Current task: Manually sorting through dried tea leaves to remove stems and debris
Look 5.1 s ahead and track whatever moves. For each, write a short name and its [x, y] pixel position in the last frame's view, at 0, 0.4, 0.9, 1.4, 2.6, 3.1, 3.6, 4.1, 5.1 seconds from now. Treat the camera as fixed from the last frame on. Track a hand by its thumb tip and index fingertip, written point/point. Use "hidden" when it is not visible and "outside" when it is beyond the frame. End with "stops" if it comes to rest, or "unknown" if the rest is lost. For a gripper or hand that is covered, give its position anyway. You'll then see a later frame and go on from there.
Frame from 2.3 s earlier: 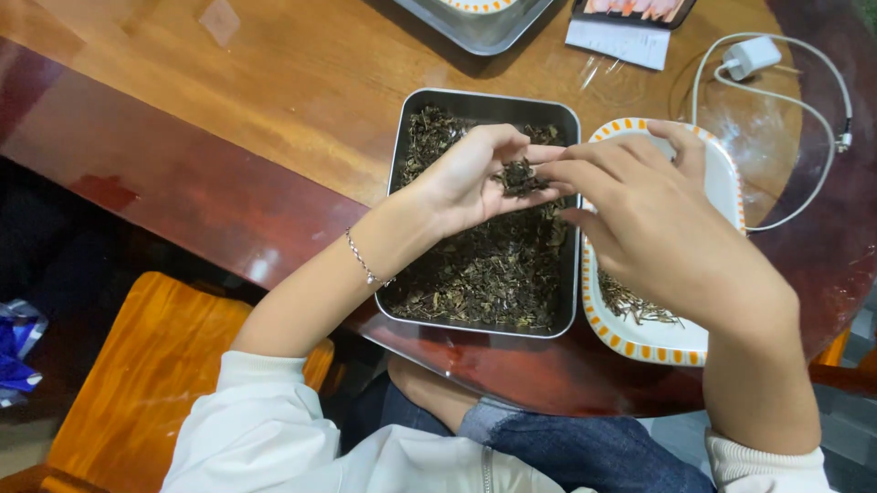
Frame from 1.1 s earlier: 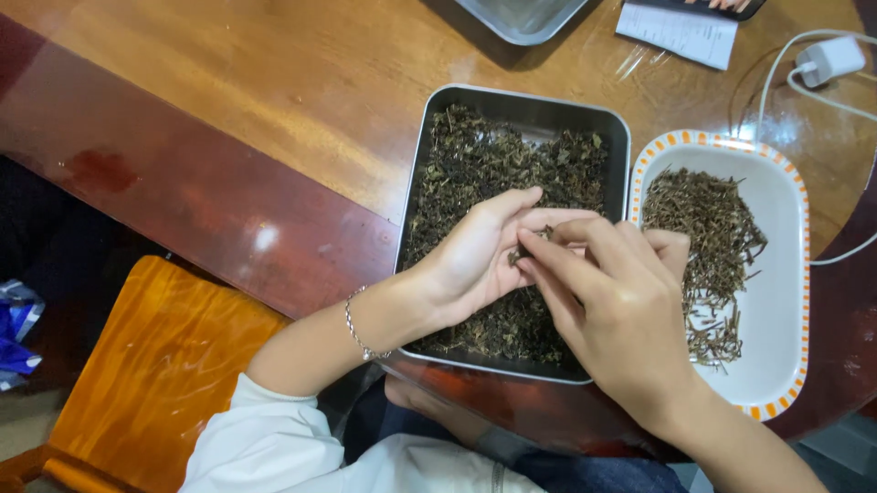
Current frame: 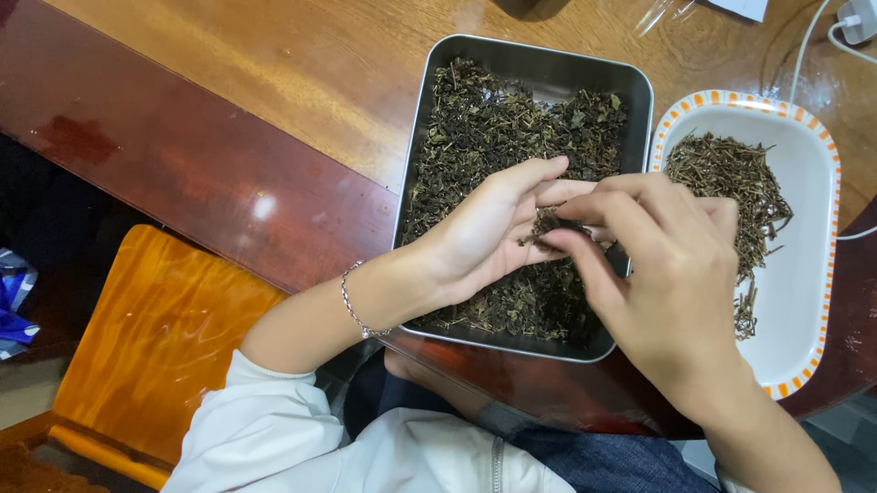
left hand: [564, 163]/[616, 191] [566, 165]/[613, 196] [570, 170]/[580, 201] [569, 166]/[584, 203] [559, 150]/[615, 185] [550, 137]/[619, 168] [522, 204]/[539, 187] [490, 226]/[512, 235] [510, 183]/[528, 187]
right hand: [558, 228]/[570, 212] [555, 237]/[547, 212] [541, 245]/[548, 223] [536, 244]/[538, 224] [595, 206]/[594, 200] [768, 249]/[768, 243] [733, 248]/[741, 240] [631, 229]/[625, 230] [731, 228]/[726, 220]

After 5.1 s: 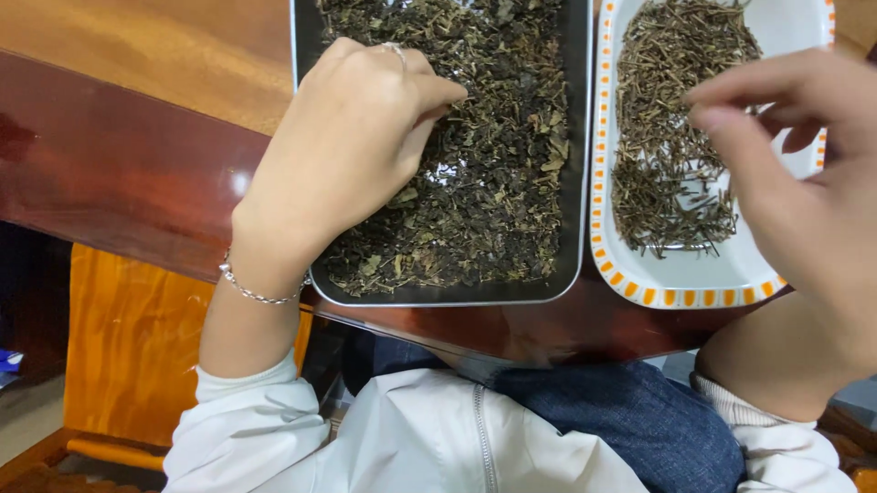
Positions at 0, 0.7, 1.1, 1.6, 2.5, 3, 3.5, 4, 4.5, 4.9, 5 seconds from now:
left hand: [428, 109]/[453, 108] [455, 118]/[463, 113] [460, 117]/[456, 119] [465, 118]/[457, 124] [520, 168]/[529, 160] [504, 130]/[493, 131] [525, 167]/[542, 168] [527, 194]/[541, 196] [414, 55]/[434, 24] [467, 121]/[465, 30] [467, 126]/[469, 63]
right hand: [703, 113]/[696, 103] [668, 147]/[669, 146] [699, 102]/[707, 100] [604, 149]/[620, 148] [550, 152]/[543, 153] [543, 164]/[525, 166] [559, 148]/[559, 135] [578, 147]/[561, 153] [717, 135]/[709, 97] [642, 116]/[654, 122] [632, 120]/[641, 124]

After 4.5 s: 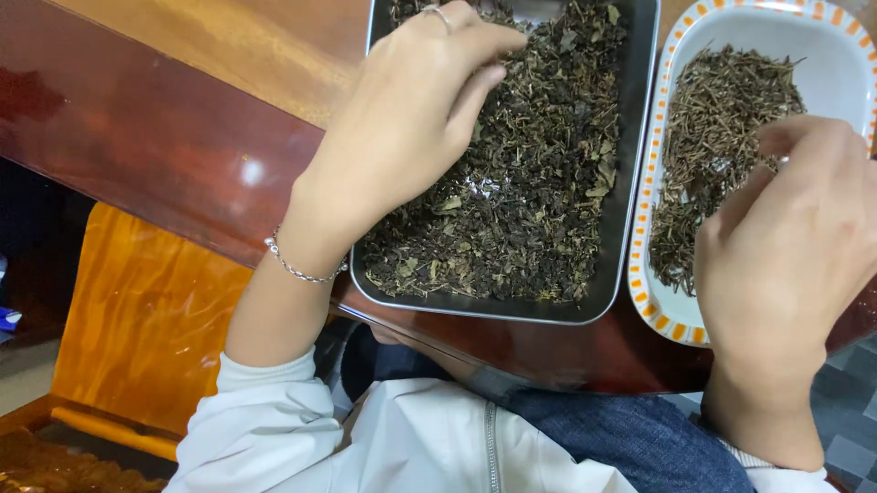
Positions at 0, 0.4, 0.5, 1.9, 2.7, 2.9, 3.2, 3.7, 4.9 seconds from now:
left hand: [495, 71]/[518, 45] [523, 140]/[537, 54] [521, 146]/[534, 86] [528, 206]/[544, 221] [550, 182]/[514, 208] [551, 184]/[497, 196] [554, 184]/[500, 201] [564, 180]/[526, 203] [547, 163]/[582, 191]
right hand: [772, 184]/[771, 147] [698, 157]/[709, 164] [688, 160]/[696, 164] [567, 217]/[570, 216] [522, 227]/[533, 213] [514, 235]/[535, 212] [522, 222]/[536, 220] [569, 196]/[578, 201] [670, 173]/[658, 121]

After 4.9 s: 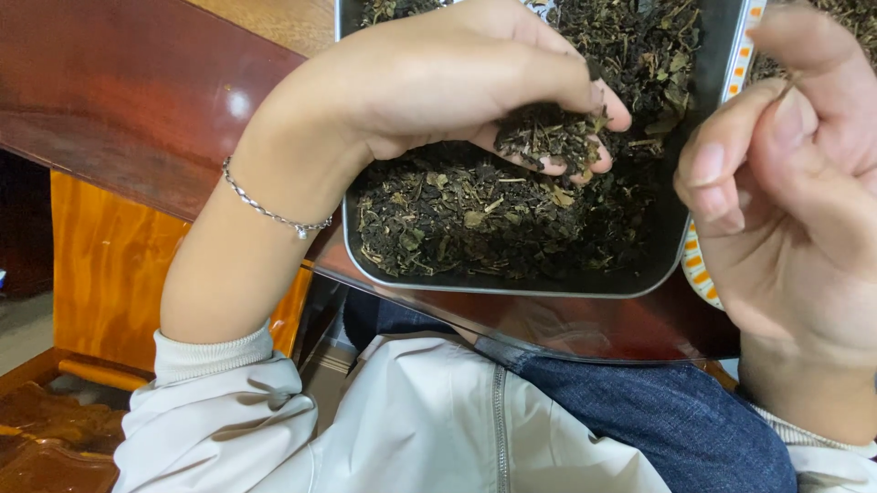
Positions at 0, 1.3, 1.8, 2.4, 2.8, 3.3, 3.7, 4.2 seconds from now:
handful of dried tea leaves: [551, 134] [570, 134] [574, 133] [579, 128] [580, 114] [583, 117] [585, 114] [557, 64]
left hand: [596, 96]/[636, 135] [608, 71]/[673, 165] [597, 54]/[647, 110] [600, 63]/[666, 102] [603, 48]/[668, 85] [594, 54]/[670, 84] [597, 51]/[658, 83] outside/[624, 2]
right hand: [781, 110]/[762, 28] [579, 151]/[594, 155] [602, 152]/[611, 149] [558, 170]/[593, 156] [609, 141]/[592, 133] [620, 156]/[602, 150] [599, 158]/[597, 158] [560, 201]/[570, 198]

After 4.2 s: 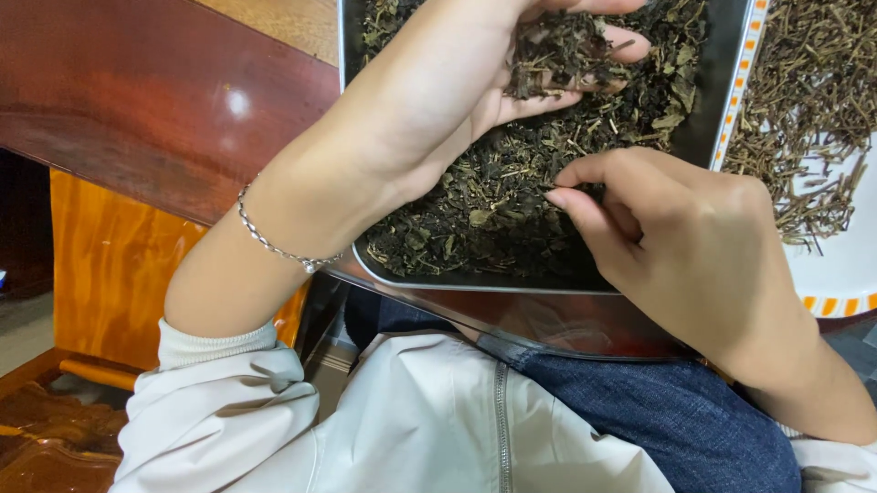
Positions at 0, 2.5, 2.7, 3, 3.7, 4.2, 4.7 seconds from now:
handful of dried tea leaves: hidden hidden hidden hidden [558, 147] [526, 148] [507, 105]
left hand: outside [592, 192]/[615, 98] [580, 216]/[620, 124] [592, 142]/[578, 109] [592, 105]/[616, 143] [578, 92]/[601, 139] [573, 48]/[567, 71]

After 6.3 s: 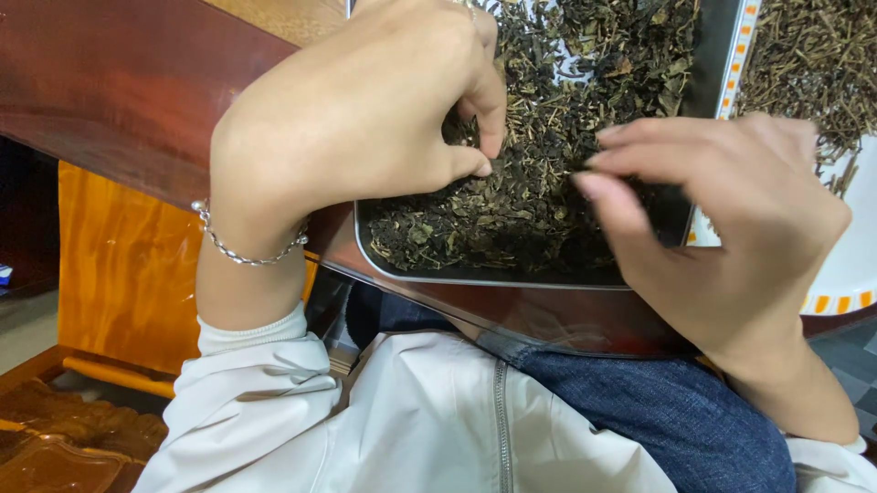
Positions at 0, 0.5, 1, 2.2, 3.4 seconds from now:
left hand: [463, 143]/[475, 161] [510, 99]/[507, 77] [527, 47]/[537, 19] [496, 100]/[519, 101] [533, 34]/[540, 35]
right hand: [593, 155]/[600, 162] [637, 139]/[626, 131] [555, 154]/[560, 149] [625, 119]/[604, 99] [605, 76]/[596, 67]

